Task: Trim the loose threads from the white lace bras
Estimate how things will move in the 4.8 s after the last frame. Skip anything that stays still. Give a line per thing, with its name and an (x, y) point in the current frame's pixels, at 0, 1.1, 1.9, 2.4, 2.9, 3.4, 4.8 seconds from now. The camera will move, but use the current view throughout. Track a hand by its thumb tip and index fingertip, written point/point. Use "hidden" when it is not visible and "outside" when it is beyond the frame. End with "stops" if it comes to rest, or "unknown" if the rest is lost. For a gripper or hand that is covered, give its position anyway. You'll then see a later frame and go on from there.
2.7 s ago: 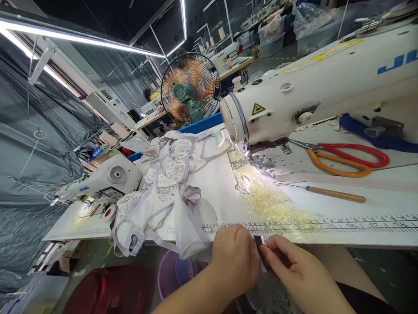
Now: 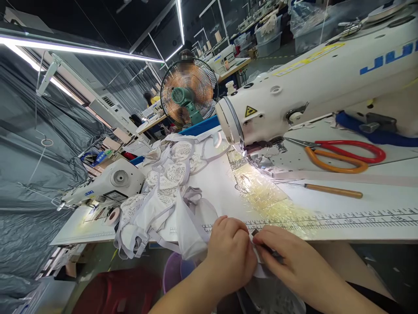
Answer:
white lace bra: (266, 283) (263, 283) (265, 282) (267, 289) (266, 280) (263, 283) (254, 288)
small dark metal thread snips: (263, 242) (257, 234) (267, 246) (269, 250) (292, 234) (262, 225) (262, 260)
left hand: (246, 244)/(252, 247) (246, 243)/(251, 248) (250, 257)/(253, 254) (257, 265)/(255, 257) (246, 252)/(246, 253) (241, 251)/(243, 253) (235, 258)/(242, 261)
right hand: (258, 243)/(262, 259) (263, 242)/(256, 253) (261, 243)/(257, 250) (262, 245)/(264, 257) (271, 231)/(274, 239) (264, 234)/(268, 247) (250, 258)/(247, 261)

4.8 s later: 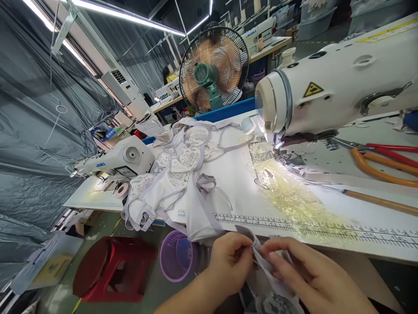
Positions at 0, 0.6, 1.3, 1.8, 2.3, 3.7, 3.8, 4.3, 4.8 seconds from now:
white lace bra: (269, 281) (273, 289) (275, 286) (273, 289) (276, 287) (271, 282) (269, 276) (273, 279) (268, 268)
small dark metal thread snips: (285, 256) (278, 260) (295, 254) (284, 262) (287, 247) (289, 263) (299, 262) (294, 259) (303, 249)
left hand: (248, 249)/(256, 253) (257, 257)/(267, 259) (256, 256)/(267, 259) (259, 257)/(265, 261) (260, 257)/(268, 261) (253, 249)/(260, 254) (244, 241)/(253, 246) (263, 252)/(267, 254) (269, 239)/(252, 215)
right hand: (270, 252)/(264, 255) (268, 252)/(269, 267) (281, 246)/(281, 260) (269, 252)/(272, 267) (278, 242)/(278, 261) (272, 249)/(279, 267) (276, 248)/(286, 265) (272, 249)/(272, 253) (284, 244)/(273, 243)

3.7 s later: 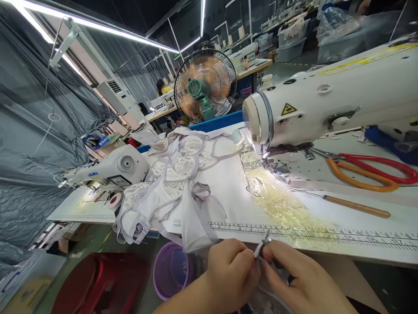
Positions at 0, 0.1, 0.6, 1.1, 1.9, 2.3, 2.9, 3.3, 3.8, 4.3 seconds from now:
white lace bra: (265, 291) (263, 285) (267, 288) (263, 277) (263, 280) (268, 282) (270, 285) (274, 290) (276, 289) (274, 303)
small dark metal thread snips: (281, 270) (290, 268) (286, 265) (293, 255) (314, 222) (300, 233) (306, 231) (291, 243) (325, 240) (301, 255)
left hand: (247, 257)/(255, 263) (239, 250)/(248, 255) (257, 260)/(261, 263) (262, 247)/(245, 224) (261, 249)/(257, 248) (263, 252)/(262, 246) (261, 251)/(256, 245) (264, 252)/(257, 247) (258, 257)/(249, 257) (256, 283)/(270, 281)
right hand: (265, 257)/(272, 275) (269, 255)/(278, 273) (265, 257)/(265, 261) (276, 251)/(266, 251) (295, 235)/(298, 242) (286, 242)/(289, 253) (291, 241)/(291, 249) (285, 248)/(287, 261) (303, 256)/(304, 250) (300, 272)/(303, 282)

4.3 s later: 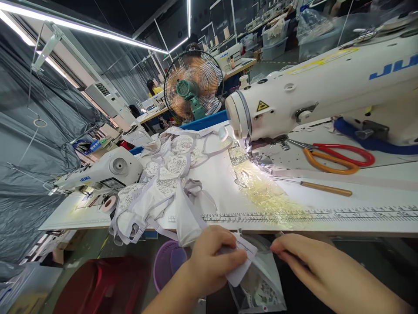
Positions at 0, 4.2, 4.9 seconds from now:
white lace bra: (256, 277) (241, 230) (241, 232)
small dark metal thread snips: (281, 235) (251, 201) (226, 210)
left hand: (242, 263)/(253, 259) (236, 236)/(232, 217) (237, 234)/(236, 217)
right hand: (280, 250)/(283, 258) (249, 208)/(249, 206) (227, 211)/(228, 213)

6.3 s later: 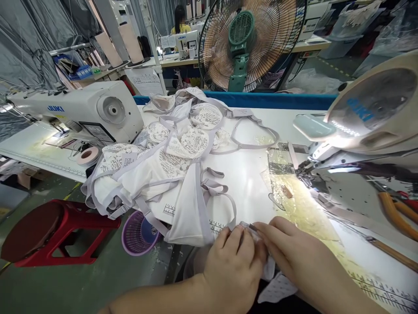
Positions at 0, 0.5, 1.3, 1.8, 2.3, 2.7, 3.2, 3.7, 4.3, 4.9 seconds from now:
white lace bra: (269, 266) (272, 267) (271, 268) (275, 265) (271, 262) (269, 257) (264, 254) stops
small dark metal thread snips: (253, 229) (260, 233) (255, 230) (277, 242) (285, 275) (285, 248) (263, 237) (286, 251) (298, 259) (294, 257)
left hand: (260, 263)/(263, 242) (260, 259)/(264, 240) (261, 260)/(264, 241) (260, 261)/(265, 242) (268, 274)/(262, 241) (283, 303)/(284, 256) (277, 301)/(283, 257) (275, 296)/(286, 256) (272, 295)/(288, 256) (271, 293)/(288, 256)
right hand: (264, 235)/(254, 234) (281, 244)/(267, 242) (274, 241)/(265, 242) (291, 250)/(286, 257) (295, 286)/(283, 282) (292, 258)/(287, 260) (275, 248)/(267, 245) (305, 265)/(285, 253) (317, 278)/(299, 264) (314, 272)/(293, 260)

